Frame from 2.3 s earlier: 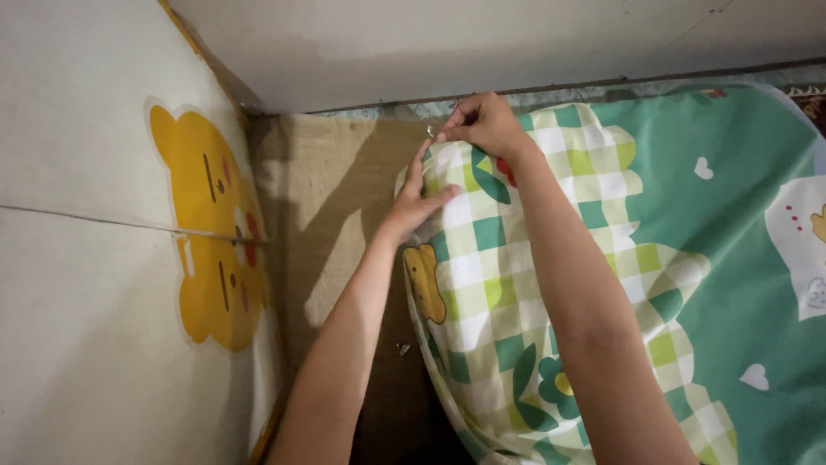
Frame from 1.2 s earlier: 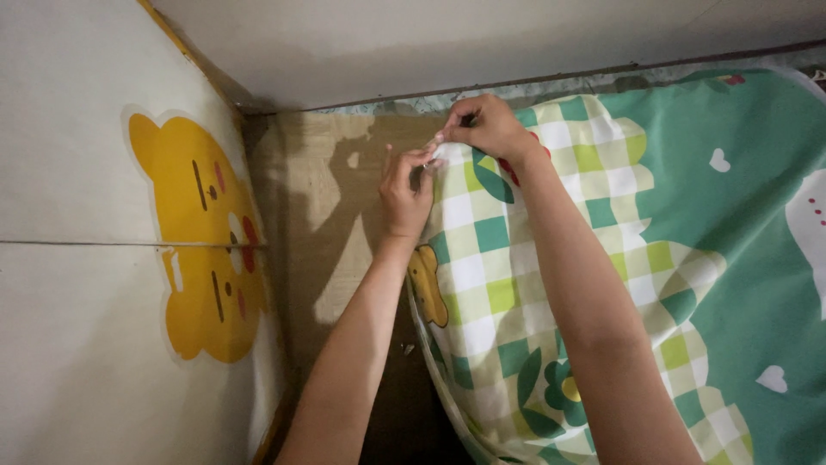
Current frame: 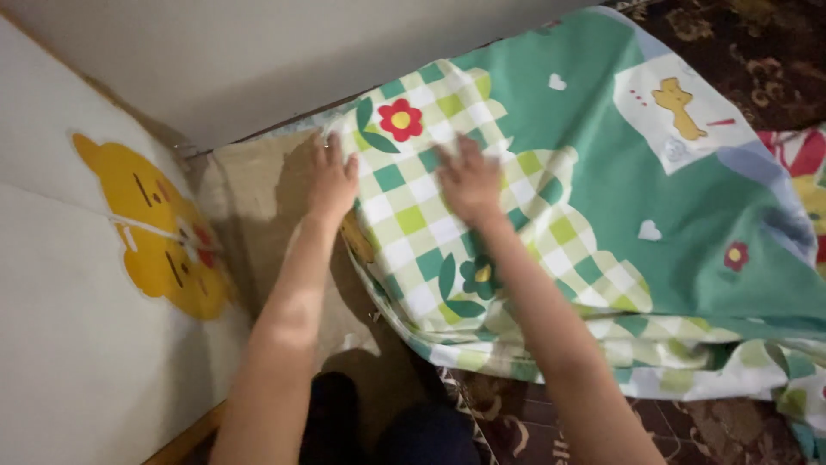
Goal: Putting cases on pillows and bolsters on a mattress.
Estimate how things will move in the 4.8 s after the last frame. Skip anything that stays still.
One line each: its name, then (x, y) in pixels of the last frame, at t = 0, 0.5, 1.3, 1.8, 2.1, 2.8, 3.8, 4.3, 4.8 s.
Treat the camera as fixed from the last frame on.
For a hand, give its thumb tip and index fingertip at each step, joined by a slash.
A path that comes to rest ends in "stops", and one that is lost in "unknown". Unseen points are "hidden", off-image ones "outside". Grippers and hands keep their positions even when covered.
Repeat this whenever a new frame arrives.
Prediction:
left hand: (357, 155)/(336, 130) (368, 128)/(347, 82) outside outside unknown
right hand: (439, 171)/(441, 144) (592, 151)/(603, 154) outside unknown

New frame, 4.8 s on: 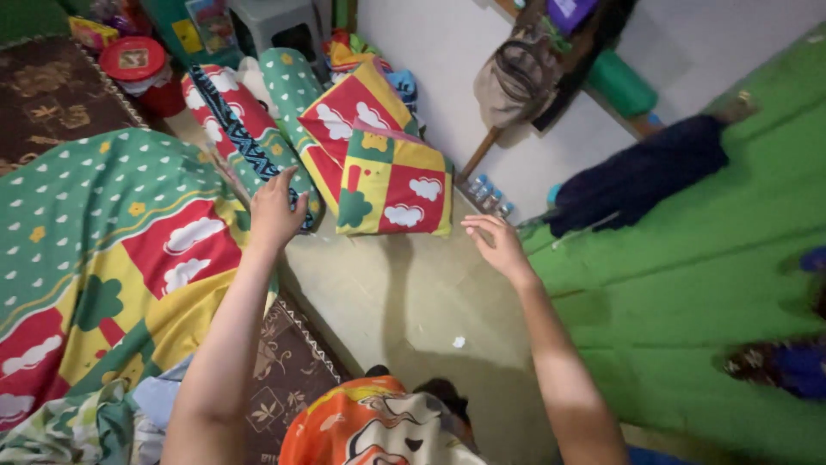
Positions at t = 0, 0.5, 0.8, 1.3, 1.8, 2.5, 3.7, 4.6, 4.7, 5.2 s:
left hand: (304, 195)/(291, 167) (266, 159)/(248, 136) (212, 113)/(186, 93) (111, 113)/(76, 105) outside outside outside outside outside outside
right hand: (467, 231)/(464, 222) (385, 139)/(380, 135) (351, 58)/(344, 56) (215, 17)/(208, 18) outside outside outside outside outside outside

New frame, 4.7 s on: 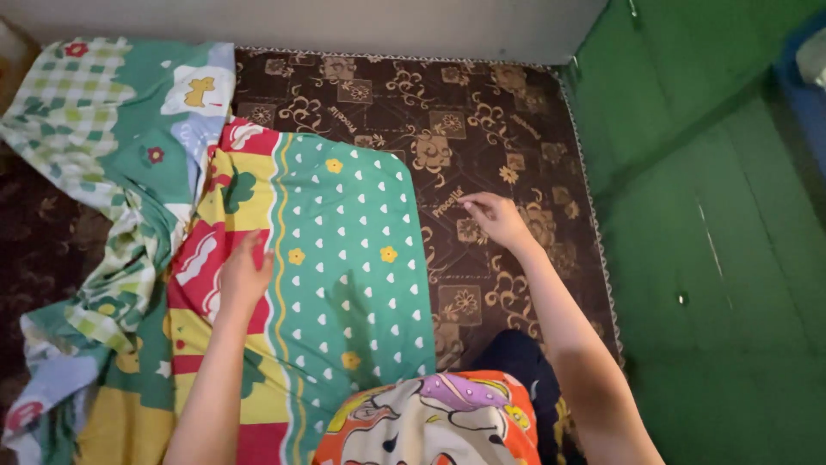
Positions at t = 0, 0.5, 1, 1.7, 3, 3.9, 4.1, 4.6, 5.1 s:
colorful patchwork bed sheet: (206, 245) (206, 245) (206, 245) (206, 245) (266, 248) (322, 232) (333, 206) (431, 126) (404, 162)
left hand: (271, 253)/(256, 230) (430, 177)/(413, 159) (420, 157)/(404, 140) (345, 123)/(333, 108) (402, 180)/(374, 174) (453, 169)/(449, 158) (442, 178)/(437, 172) (527, 152)/(519, 136) (508, 123)/(506, 109)
right hand: (466, 209)/(461, 201) (555, 150)/(546, 147) (538, 132)/(530, 131) (472, 100)/(466, 101) (387, 157)/(382, 163) (417, 108)/(399, 126) (456, 63)/(447, 72) (563, 58)/(545, 60) (529, 93)/(515, 109)

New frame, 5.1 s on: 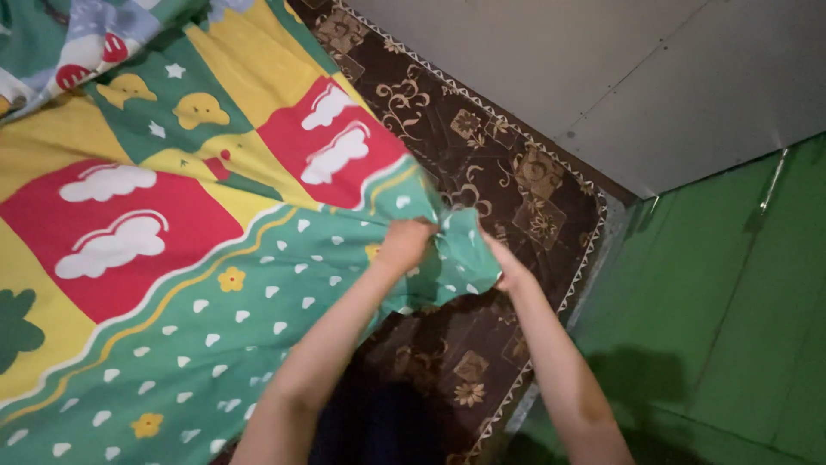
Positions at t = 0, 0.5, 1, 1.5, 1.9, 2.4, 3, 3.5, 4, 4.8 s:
colorful patchwork bed sheet: (194, 213) (179, 169) (254, 187) (288, 199) (277, 206) (237, 207) (287, 175) (378, 162) (349, 152) (387, 145)
left hand: (425, 244)/(439, 223) (419, 276)/(435, 260) (409, 265)/(418, 234) (446, 289)/(419, 282) (434, 291)/(430, 283) (468, 270)/(467, 257) (495, 247)/(487, 245) (531, 249)/(532, 236) (509, 220)/(512, 210) (497, 215)/(497, 207)
right hand: (485, 223)/(465, 227) (448, 243)/(448, 240) (459, 259)/(454, 252) (496, 254)/(494, 253) (483, 261)/(477, 267) (468, 260)/(455, 261) (567, 202)/(558, 202) (685, 166)/(677, 173) (623, 198)/(619, 206) (558, 206)/(555, 199)

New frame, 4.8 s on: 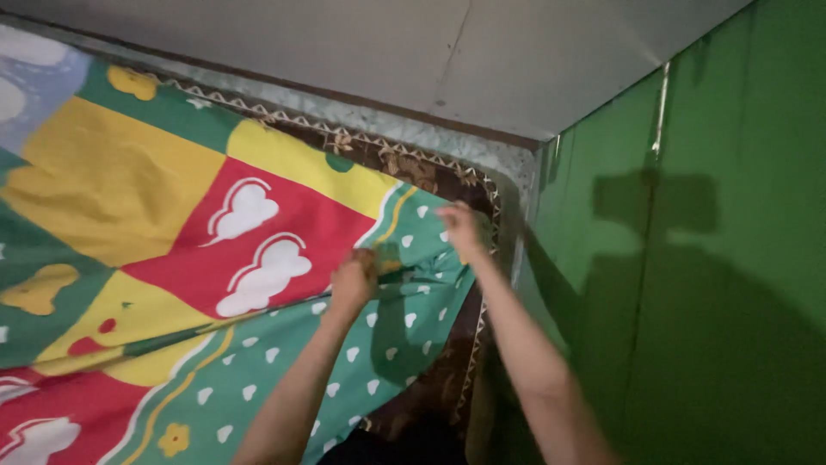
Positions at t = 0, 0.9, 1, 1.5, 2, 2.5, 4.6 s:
colorful patchwork bed sheet: (194, 258) (258, 249) (270, 240) (319, 235) (343, 249) (356, 240) (349, 263)
left hand: (371, 268)/(371, 255) (427, 249)/(423, 223) (435, 240)/(430, 211) (456, 232)/(452, 190) (488, 256)/(482, 223) (497, 250)/(492, 221) (491, 311)/(487, 298)
right hand: (443, 217)/(436, 212) (473, 209)/(480, 205) (485, 197)/(495, 191) (490, 182)/(499, 178) (491, 200)/(494, 197) (493, 182)/(490, 169) (529, 239)/(528, 240)

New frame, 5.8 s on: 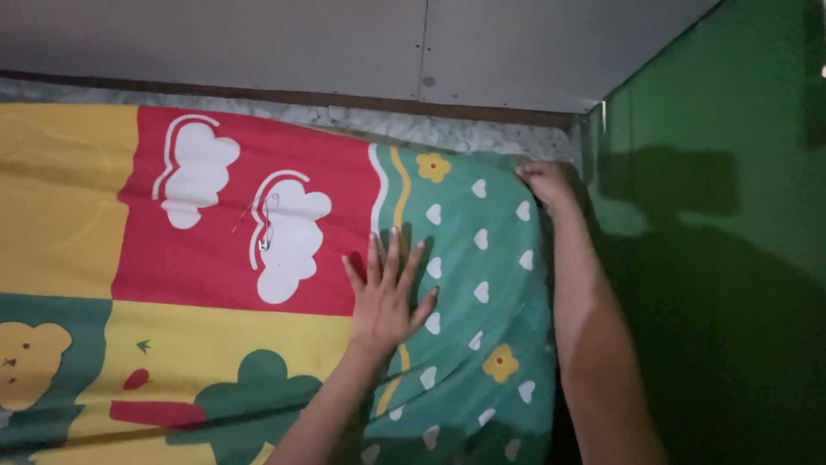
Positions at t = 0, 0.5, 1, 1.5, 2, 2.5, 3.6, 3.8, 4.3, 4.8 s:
colorful patchwork bed sheet: (271, 284) (266, 283) (278, 285) (294, 284) (266, 292) stops
metal safety pin: (266, 226) (266, 226) (266, 226) (266, 226) (266, 226) (262, 226) (559, 165) (538, 171) (526, 167) hidden
left hand: (433, 291)/(418, 240) (435, 284)/(418, 236) (436, 280)/(423, 234) (431, 284)/(419, 237) (410, 286)/(400, 244) (249, 312)/(202, 284) (521, 254)/(518, 206) (522, 253)/(519, 204) (524, 252)/(518, 204) (499, 211)/(477, 148)
right hand: (516, 171)/(517, 171) (531, 169)/(535, 171) (549, 206)/(557, 216) (559, 202)/(555, 207) (412, 164)/(402, 152) (289, 223)/(285, 213) (560, 192)/(558, 179) (545, 198)/(543, 184) (528, 191)/(531, 177) (525, 198)/(525, 193)

